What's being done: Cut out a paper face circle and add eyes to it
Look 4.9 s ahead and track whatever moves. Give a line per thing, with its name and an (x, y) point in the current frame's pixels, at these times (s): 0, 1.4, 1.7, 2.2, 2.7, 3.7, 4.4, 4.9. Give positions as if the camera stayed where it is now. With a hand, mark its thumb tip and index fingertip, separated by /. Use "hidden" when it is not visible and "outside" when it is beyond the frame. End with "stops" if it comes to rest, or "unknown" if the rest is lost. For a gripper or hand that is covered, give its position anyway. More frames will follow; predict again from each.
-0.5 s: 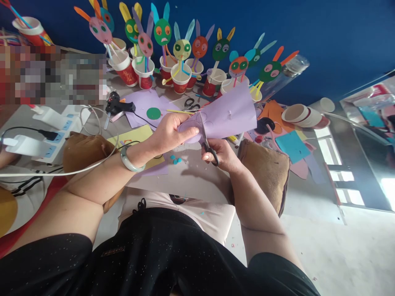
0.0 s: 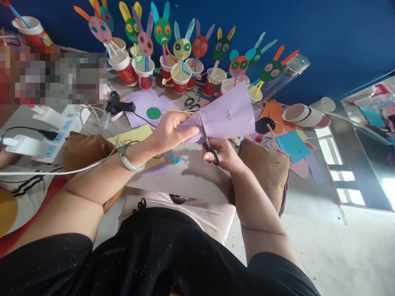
lilac paper sheet: (223, 116) (223, 121) (221, 120) (220, 121) (218, 124) (220, 124) (217, 124) (217, 126)
left hand: (198, 128)/(186, 135) (198, 125)/(185, 133) (200, 125)/(188, 132) (200, 126)/(190, 132) (201, 129)/(188, 137) (200, 127)/(189, 134) (200, 129)/(197, 133) (201, 129)/(192, 135)

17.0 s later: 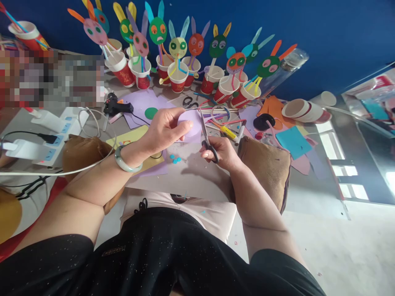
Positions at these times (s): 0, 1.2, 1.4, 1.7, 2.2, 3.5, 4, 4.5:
black-handled scissors: (206, 140) (206, 140) (206, 140) (206, 139) (207, 139) (240, 127) (218, 132) (214, 131)
lilac paper sheet: (194, 139) (194, 139) (194, 139) (194, 139) (194, 139) (194, 139) (194, 139) (181, 131)
lilac paper circle: (189, 123) (190, 122) (190, 123) (189, 122) (188, 120) (194, 135) (192, 144) (192, 167)
left hand: (196, 122)/(182, 130) (196, 119)/(178, 128) (197, 120)/(183, 129) (194, 120)/(181, 129) (192, 117)/(177, 126) (195, 135)/(184, 138) (194, 140)/(188, 142) (174, 137)/(173, 119)
right hand: (199, 155)/(205, 154) (199, 155)/(207, 154) (199, 155)/(206, 154) (199, 154)/(208, 154) (200, 153)/(209, 154) (222, 124)/(221, 132) (195, 142)/(205, 139) (198, 146)/(205, 141)

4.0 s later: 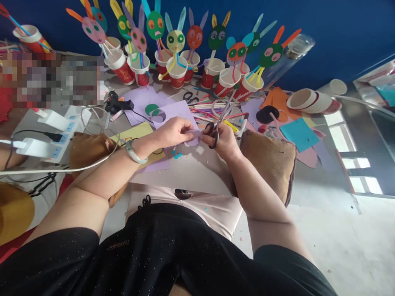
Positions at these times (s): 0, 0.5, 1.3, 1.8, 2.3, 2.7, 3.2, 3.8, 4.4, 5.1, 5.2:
black-handled scissors: (218, 125) (214, 125) (214, 124) (234, 118) (251, 115) (263, 119) (205, 135) (203, 133) (207, 131) stops
lilac paper sheet: (179, 113) (181, 125) (194, 104) (199, 104) (207, 106) (192, 77) (171, 93) (188, 102) (194, 92) (200, 91) (200, 91)
lilac paper circle: (193, 138) (193, 161) stops
left hand: (195, 135)/(189, 137) (174, 132)/(173, 115) (186, 110)/(180, 84) (191, 107)/(185, 110) (198, 122)/(190, 126) (194, 103)/(188, 113) (188, 96)/(180, 107) (197, 113)/(189, 116) (202, 119)/(196, 127) (200, 121)/(197, 132) (200, 121)/(197, 131)
right hand: (195, 137)/(206, 133) (199, 140)/(206, 135) (195, 134)/(208, 133) (210, 126)/(221, 124) (227, 117)/(235, 118) (231, 116)/(241, 110) (190, 142)/(200, 143) (192, 141)/(196, 148) (195, 136)/(199, 147) stops

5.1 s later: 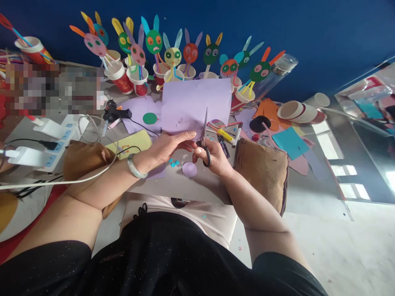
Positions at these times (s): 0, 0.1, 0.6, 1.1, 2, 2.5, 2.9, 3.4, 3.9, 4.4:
lilac paper sheet: (196, 105) (195, 105) (196, 104) (197, 102) (200, 101) (201, 101) (201, 97) (202, 100) (202, 102) (194, 103)
left hand: (196, 132)/(193, 141) (196, 132)/(193, 141) (196, 132)/(194, 141) (198, 130)/(195, 138) (199, 130)/(192, 134) (195, 128)/(190, 136) (195, 128)/(188, 134) (193, 128)/(187, 129) (192, 127)/(184, 126) (198, 125)/(191, 133)
right hand: (192, 147)/(196, 153) (191, 147)/(196, 153) (192, 147)/(198, 153) (192, 147)/(201, 153) (194, 147)/(201, 156) stops

